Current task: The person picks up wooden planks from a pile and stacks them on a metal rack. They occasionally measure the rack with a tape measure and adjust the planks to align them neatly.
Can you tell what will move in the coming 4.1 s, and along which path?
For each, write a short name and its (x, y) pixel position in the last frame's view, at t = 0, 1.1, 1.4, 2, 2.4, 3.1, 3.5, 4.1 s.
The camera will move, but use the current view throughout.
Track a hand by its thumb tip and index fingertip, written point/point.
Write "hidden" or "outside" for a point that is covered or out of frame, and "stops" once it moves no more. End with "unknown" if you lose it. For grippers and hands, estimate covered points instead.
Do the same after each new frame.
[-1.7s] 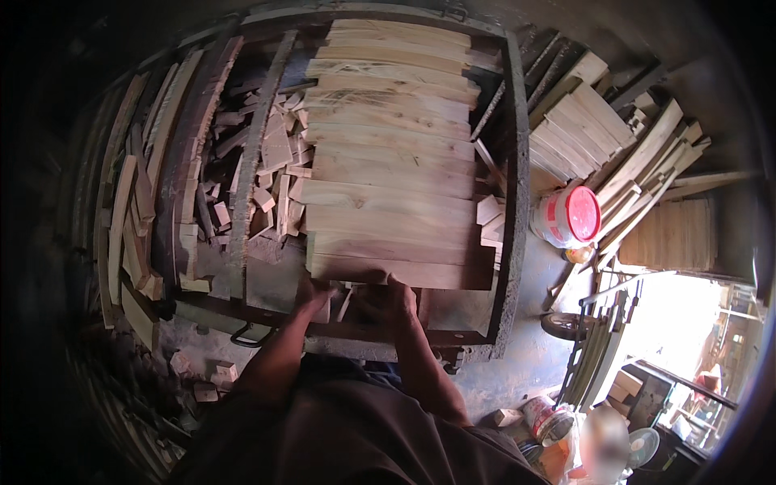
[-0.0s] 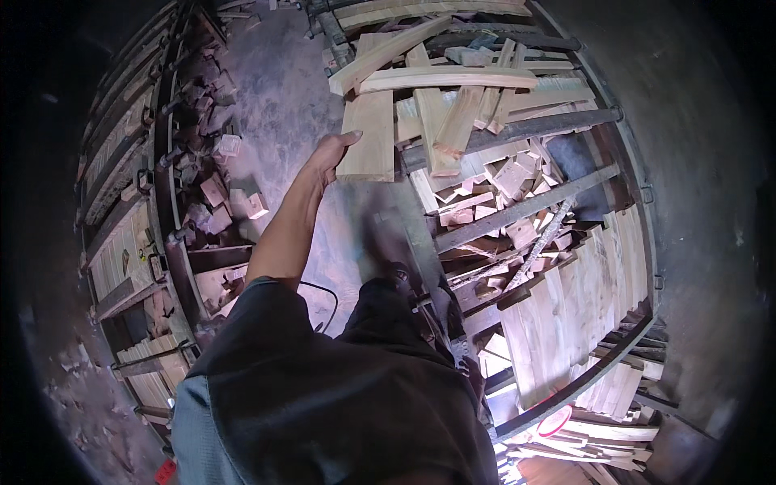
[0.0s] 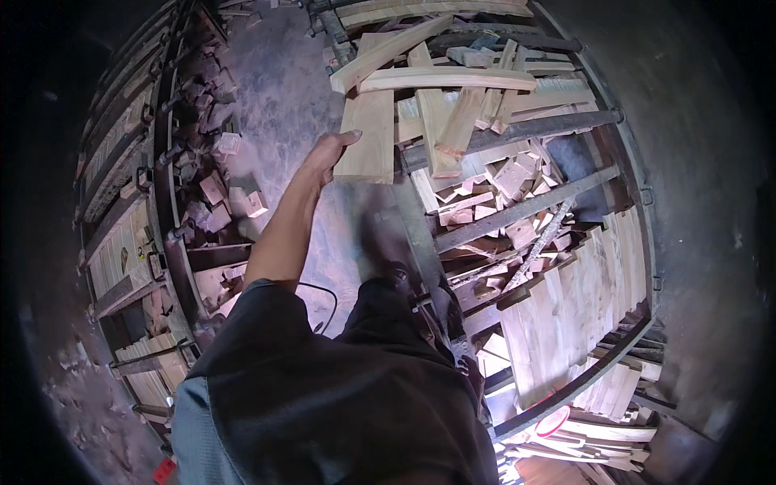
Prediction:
wide curved wooden plank: (369, 116) (472, 337) (540, 364) (529, 366) (500, 372) (496, 361) (484, 354) (489, 359)
left hand: (360, 136)/(364, 141) (380, 391)/(386, 361) (449, 366)/(455, 343) (505, 316)/(518, 311) (491, 338)/(502, 343) (483, 305)/(500, 295) (479, 295)/(484, 274) (482, 288)/(485, 267)
right hand: (465, 369)/(472, 355) (522, 339)/(506, 301) (542, 392)/(558, 350) (523, 375)/(533, 361) (505, 385)/(504, 378) (491, 375)/(494, 373) (501, 397)/(504, 398) (505, 405)/(515, 412)

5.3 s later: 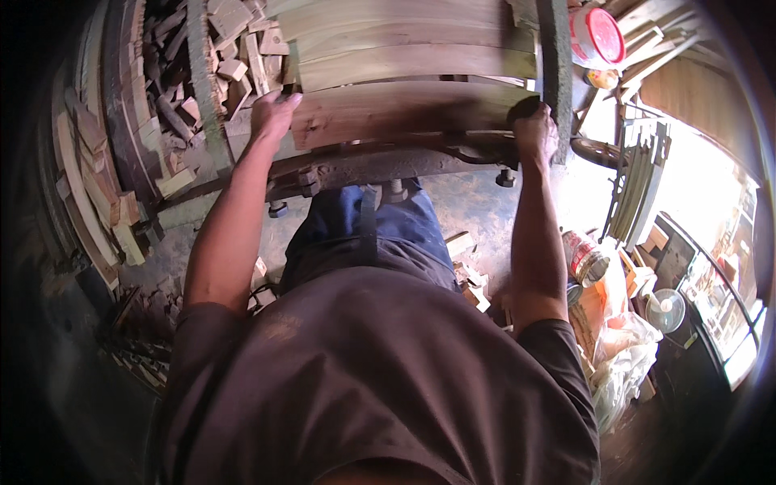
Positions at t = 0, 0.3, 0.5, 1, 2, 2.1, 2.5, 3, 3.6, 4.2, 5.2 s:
long pale wooden slat: (412, 63) (412, 63) (412, 63) (408, 66) (401, 75) stops
narrow curved wooden slat: (407, 35) (407, 35) (407, 35) (407, 35) (400, 39) (403, 41) (403, 41) (405, 42) (405, 42) (405, 42) (395, 46)
left hand: (298, 96)/(281, 93) (305, 101)/(285, 99) (306, 100)/(290, 94) (296, 78)/(281, 71) (280, 75)/(278, 75) (277, 73)/(277, 72) (295, 65)/(283, 63) (287, 126)/(270, 114) (304, 146)/(284, 128) (304, 129)/(280, 117) (293, 76)/(276, 73)
right hand: (526, 113)/(540, 110) (530, 117)/(541, 115) (538, 115)/(541, 104) (523, 80)/(534, 63) (521, 60)/(520, 42) (525, 58)/(522, 44) (519, 67)/(522, 56) (515, 194)/(506, 194) (517, 176)/(502, 171) (391, 194)/(379, 194) (495, 54)/(499, 35)

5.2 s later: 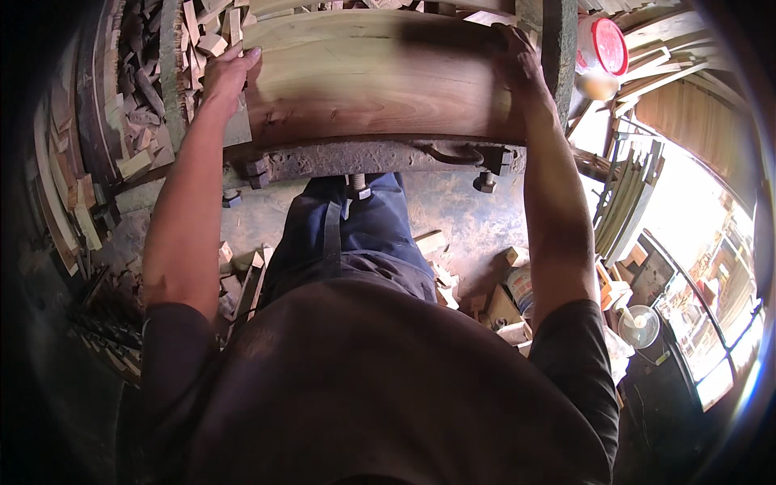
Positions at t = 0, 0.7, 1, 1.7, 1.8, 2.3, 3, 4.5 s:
pale greenish wooden plank: outside outside outside outside outside outside outside (175, 23)
narrow tan wooden plank: (64, 167) (64, 167) (64, 167) (64, 167) (64, 167) (64, 167) (64, 167) (77, 234)
left hand: (262, 50)/(246, 46) (264, 49)/(248, 47) (267, 49)/(265, 44) (230, 144)/(208, 121) (233, 160)/(211, 135) (233, 70)/(212, 57) outside (125, 276)/(120, 222)
right hand: (492, 46)/(499, 27) (543, 159)/(555, 151) (506, 210)/(513, 202) (434, 25)/(425, 21) (401, 2)/(395, 1) outside (523, 21)/(522, 17) (257, 106)/(235, 94)

